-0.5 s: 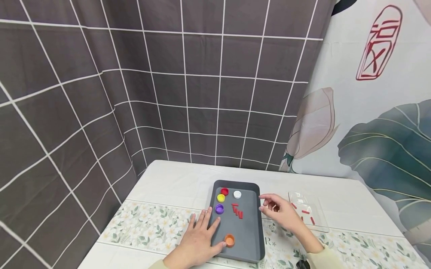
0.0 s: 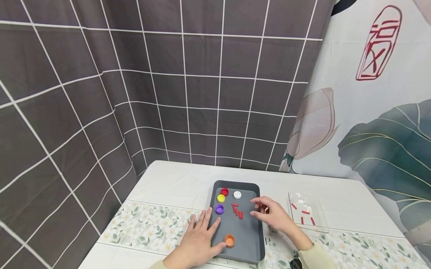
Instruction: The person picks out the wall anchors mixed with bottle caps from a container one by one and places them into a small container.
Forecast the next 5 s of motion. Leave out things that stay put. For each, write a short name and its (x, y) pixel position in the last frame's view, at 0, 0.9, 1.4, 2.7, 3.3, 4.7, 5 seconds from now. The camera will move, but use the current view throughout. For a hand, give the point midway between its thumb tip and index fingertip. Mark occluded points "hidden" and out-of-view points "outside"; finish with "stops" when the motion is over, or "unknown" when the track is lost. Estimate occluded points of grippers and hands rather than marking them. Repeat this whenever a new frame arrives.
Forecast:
red wall anchor: (242, 214) (242, 214) (241, 215) (246, 211) (257, 202) (305, 199) (309, 201)
right hand: (254, 210) (245, 216) (245, 218) (249, 214) (259, 204) (309, 201) (313, 202)

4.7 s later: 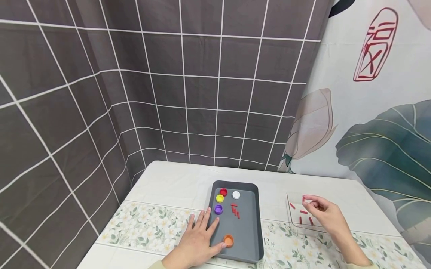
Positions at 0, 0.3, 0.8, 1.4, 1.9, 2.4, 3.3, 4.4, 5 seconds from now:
red wall anchor: (303, 199) (307, 200) (295, 211) stops
red wall anchor: (238, 215) (238, 215) (238, 215) (238, 215) (238, 215) (238, 215) (238, 215) (242, 213) (258, 199)
right hand: (307, 200) (311, 202) (306, 199) (271, 202) (258, 206) (248, 210) (240, 217) (244, 215) (261, 202)

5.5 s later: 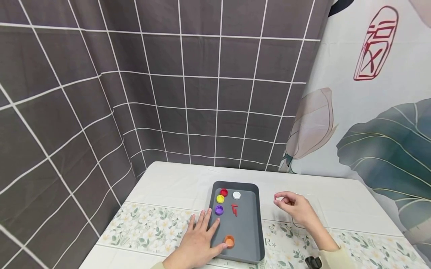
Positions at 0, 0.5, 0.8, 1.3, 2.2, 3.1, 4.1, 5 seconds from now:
red wall anchor: (275, 198) (290, 195) (301, 195) (307, 194) hidden hidden hidden hidden
right hand: (278, 200) (293, 197) (304, 197) (311, 196) (279, 195) (252, 203) (240, 213) (237, 215)

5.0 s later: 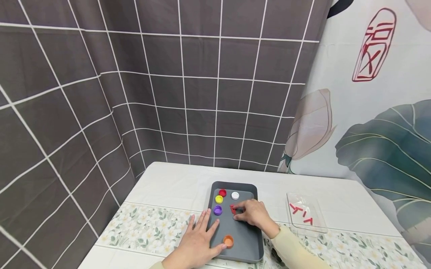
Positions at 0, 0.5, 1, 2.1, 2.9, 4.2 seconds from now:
red wall anchor: (235, 212) (238, 211) (241, 207) (283, 196) (306, 203) hidden
right hand: (236, 215) (240, 215) (243, 210) (286, 198) (309, 205) (281, 199)

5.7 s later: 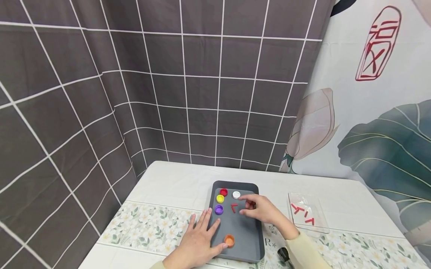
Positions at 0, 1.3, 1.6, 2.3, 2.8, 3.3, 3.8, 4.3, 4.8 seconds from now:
right hand: (242, 208) (236, 213) (237, 213) (237, 214) (238, 214) (243, 217) (239, 214) stops

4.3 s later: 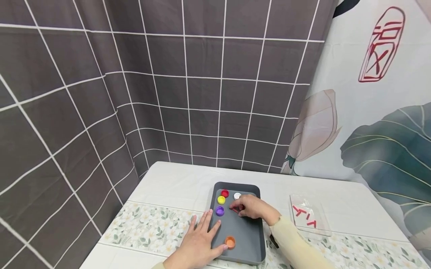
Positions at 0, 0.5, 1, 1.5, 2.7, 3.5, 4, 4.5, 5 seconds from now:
red wall anchor: (236, 211) (236, 211) (238, 212) (244, 206) (294, 206) hidden hidden hidden hidden
right hand: (237, 213) (238, 214) (239, 214) (246, 209) (298, 208) (315, 207) (296, 204) (273, 202) (255, 205)

